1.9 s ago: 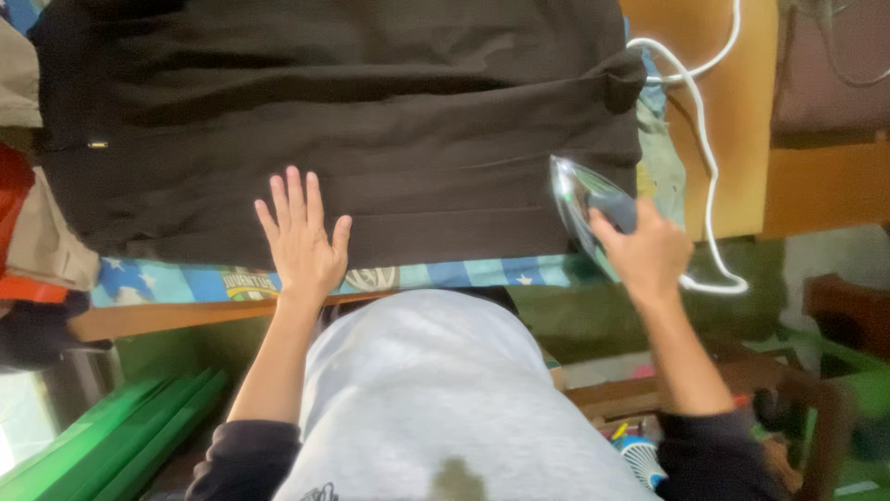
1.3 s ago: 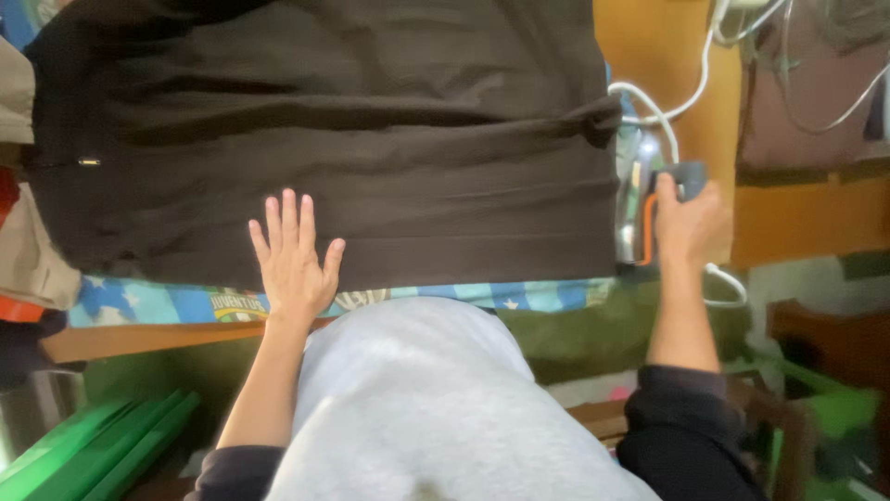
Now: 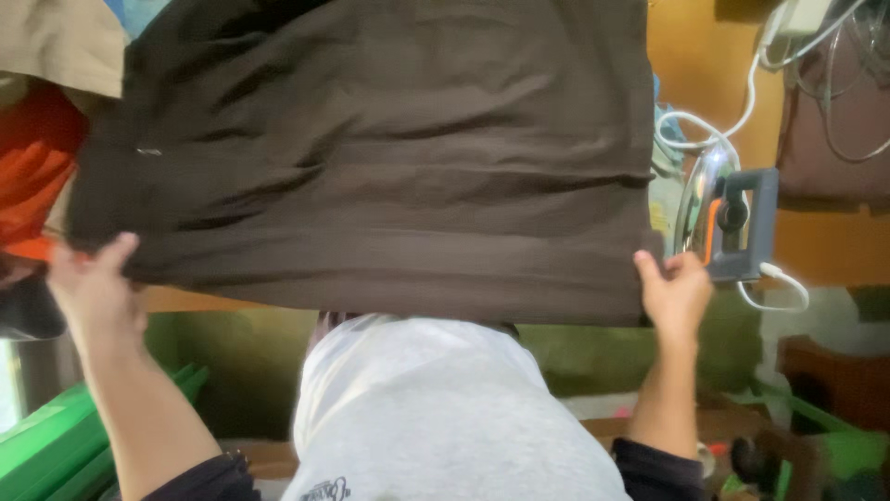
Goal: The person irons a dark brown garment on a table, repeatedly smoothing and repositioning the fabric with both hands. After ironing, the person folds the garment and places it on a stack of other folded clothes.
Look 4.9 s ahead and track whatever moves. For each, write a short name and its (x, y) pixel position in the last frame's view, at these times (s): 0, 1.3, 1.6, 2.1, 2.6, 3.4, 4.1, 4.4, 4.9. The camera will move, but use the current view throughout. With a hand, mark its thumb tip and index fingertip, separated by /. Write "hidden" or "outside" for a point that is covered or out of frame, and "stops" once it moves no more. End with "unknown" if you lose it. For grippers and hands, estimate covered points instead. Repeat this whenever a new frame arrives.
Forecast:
dark brown skirt: (382, 160) (424, 152) (425, 158) (422, 153) (414, 116) (432, 177) (427, 164) (476, 128) (450, 125)
grey and orange clothes iron: (723, 218) (723, 218) (728, 236) (558, 160) (465, 126) (579, 129) (759, 221) (736, 207) (736, 207)
left hand: (128, 246)/(54, 246) (156, 178)/(115, 179) (148, 182)/(116, 173) (134, 137)/(94, 145) (110, 110)/(71, 122) (149, 152)/(119, 163) (123, 169)/(78, 175) (135, 139)/(73, 121) (194, 146)/(190, 131)
right hand: (641, 256)/(667, 267) (679, 217)/(738, 203) (748, 244)/(765, 254) (591, 197)/(615, 155) (500, 162)/(539, 135) (542, 155)/(579, 154) (777, 205)/(811, 213) (679, 150)/(685, 133) (672, 137)/(689, 130)

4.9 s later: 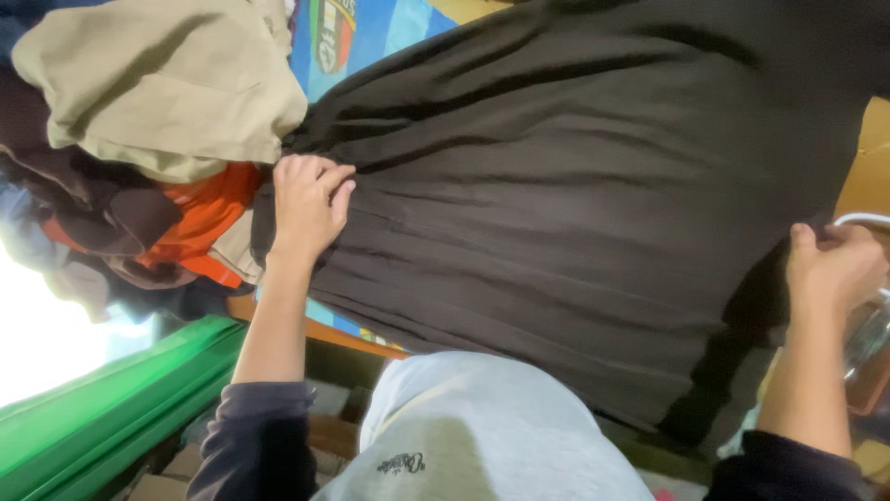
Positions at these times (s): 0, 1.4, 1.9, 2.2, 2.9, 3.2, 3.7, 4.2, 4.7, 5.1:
dark brown skirt: (570, 202) (565, 208) (551, 210) (557, 206) (576, 218) (572, 208) (596, 206) (584, 212) (586, 216) (587, 219)
left hand: (350, 185)/(351, 173) (337, 182)/(316, 184) (303, 183)/(301, 171) (314, 138)/(300, 114) (376, 144)/(376, 132) (384, 157)/(377, 145) (364, 158)/(348, 159) (351, 144)/(345, 144) (365, 137)/(352, 132) (358, 125)/(359, 102)
right hand: (803, 244)/(826, 240) (738, 241)/(739, 254) (751, 232)/(756, 250) (778, 241)/(779, 260) (792, 241)/(793, 255) (798, 202)/(807, 204) (826, 207)/(843, 199) (806, 212)/(803, 207) (825, 176)/(811, 202) (816, 178)/(811, 195)

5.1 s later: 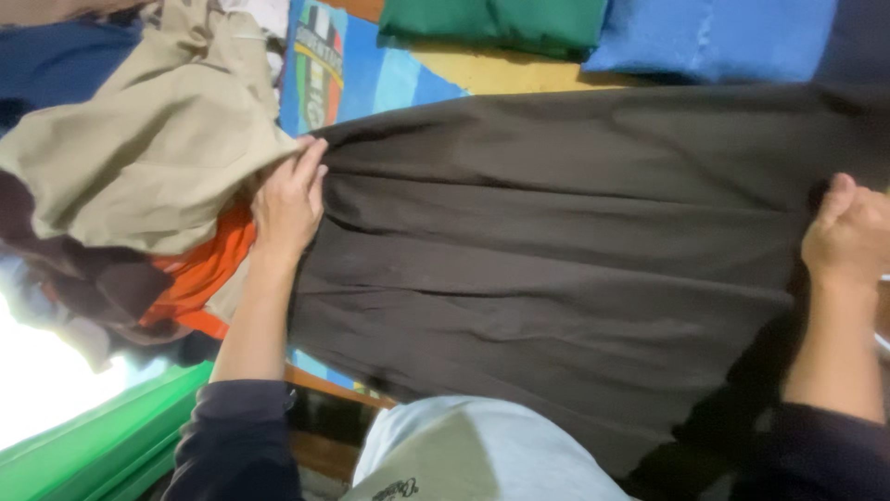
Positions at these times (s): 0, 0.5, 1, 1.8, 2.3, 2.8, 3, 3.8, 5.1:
dark brown skirt: (570, 257) (518, 270) (512, 275) (541, 241) (530, 250) stops
grey and orange clothes iron: outside outside outside outside (653, 394) (673, 388) (577, 389) (615, 352) (750, 315)
left hand: (322, 168)/(321, 144) (312, 178)/(301, 181) (315, 183)/(315, 172) (373, 243)/(367, 232) (359, 224)/(337, 225) (310, 264)/(295, 228) (326, 253)/(313, 214) (353, 229)/(330, 183) (498, 229)/(478, 172)
right hand: (840, 202)/(835, 218) (727, 187)/(750, 160) (797, 196)/(815, 169) outside (650, 317)/(712, 321) (686, 323)/(742, 329) (578, 314)/(617, 314) (621, 278)/(668, 277) (713, 250)/(781, 258)

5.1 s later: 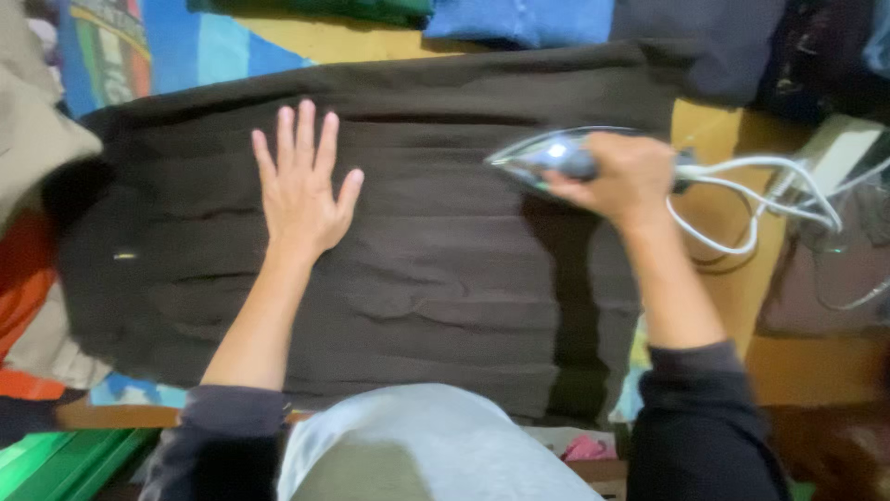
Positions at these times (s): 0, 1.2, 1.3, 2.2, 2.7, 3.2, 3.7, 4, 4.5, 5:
grey and orange clothes iron: (570, 164) (281, 186) (248, 186) (105, 201) (104, 161) (122, 134) (414, 120) (470, 137) (576, 132) (721, 137)
left hand: (359, 175)/(329, 114) (88, 243)/(25, 198) (82, 238)/(15, 194) (88, 234)/(46, 188) (94, 234)/(51, 186) (114, 234)/(75, 185) (108, 239)/(72, 197) (159, 224)/(134, 197) (202, 206)/(152, 149) (206, 193)/(153, 137)
right hand: (543, 166)/(588, 165) (318, 175)/(357, 153) (292, 174)/(335, 156) (180, 188)/(217, 161) (167, 144)/(197, 113) (175, 121)/(210, 98) (417, 114)/(462, 96) (464, 133)/(508, 116) (558, 126)/(610, 122) (694, 149)/(744, 151)

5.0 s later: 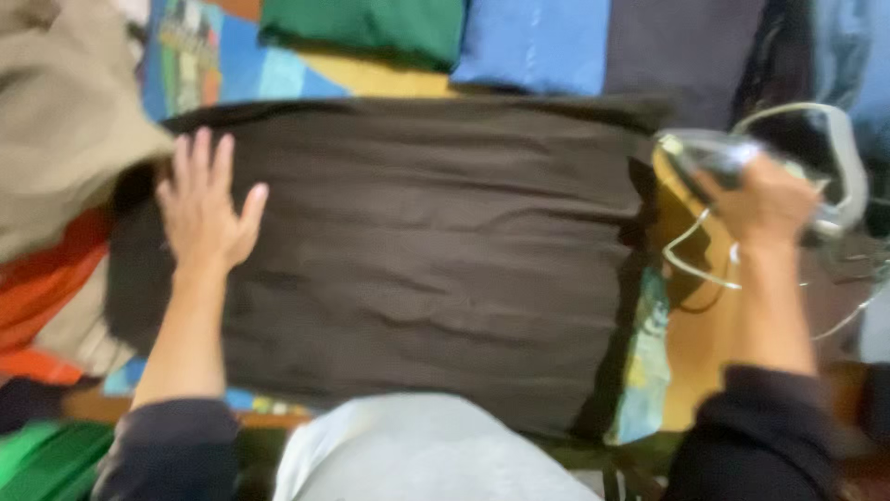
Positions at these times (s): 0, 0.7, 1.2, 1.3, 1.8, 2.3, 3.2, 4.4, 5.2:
dark brown skirt: (396, 257) (396, 257) (388, 201) (387, 206) (385, 239) (412, 236) (412, 236) (503, 300) (585, 464)
grey and orange clothes iron: (726, 167) (405, 250) (359, 238) (334, 229) (449, 250) (667, 324) (719, 338) stops
left hand: (264, 190)/(225, 136) (113, 226)/(61, 194) (116, 196)/(75, 211) (114, 198)/(74, 201) (135, 216)/(90, 232) (122, 232)/(69, 202) (91, 245)/(84, 224) (295, 430)/(390, 352) unknown
right hand: (700, 179)/(744, 182) (388, 252)/(427, 245) (343, 240)/(388, 230) (314, 239)/(353, 223) (427, 251)/(464, 248) (661, 298)/(693, 320) (550, 312)/(574, 297) (478, 384)/(545, 286) outside

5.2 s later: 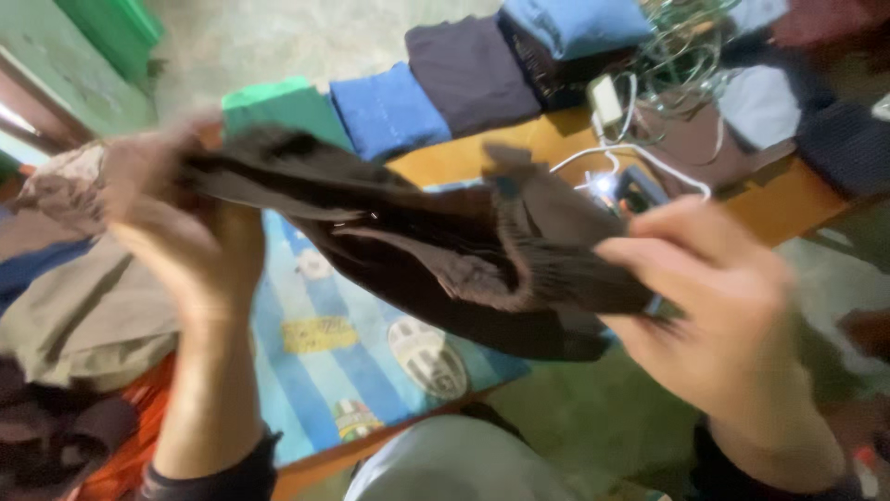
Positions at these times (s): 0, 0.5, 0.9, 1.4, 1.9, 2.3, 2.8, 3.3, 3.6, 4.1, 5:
dark brown skirt: (445, 250) (557, 158) (668, 61) (471, 250) (417, 280) (402, 282) (410, 278) (420, 296) (422, 300) (421, 294) (416, 283)
grey and orange clothes iron: (626, 192) (626, 192) (626, 192) (626, 192) (626, 192) (626, 192) (626, 192) (626, 192) (626, 192) (626, 192) (670, 162)
white power cord: (626, 150) (626, 150) (626, 150) (626, 150) (626, 150) (626, 150) (626, 150) (531, 135) (568, 153) (617, 161) (583, 178)
left hand: (240, 136)/(221, 122) outside outside (278, 273)/(280, 257) (186, 372)/(200, 347) (269, 411)/(249, 402) (273, 380)/(233, 391) (270, 404)/(245, 414) (269, 409)/(248, 419) (272, 402)/(246, 412) (269, 390)/(241, 399)
right hand: (596, 288)/(615, 251) (717, 81)/(771, 89) unknown

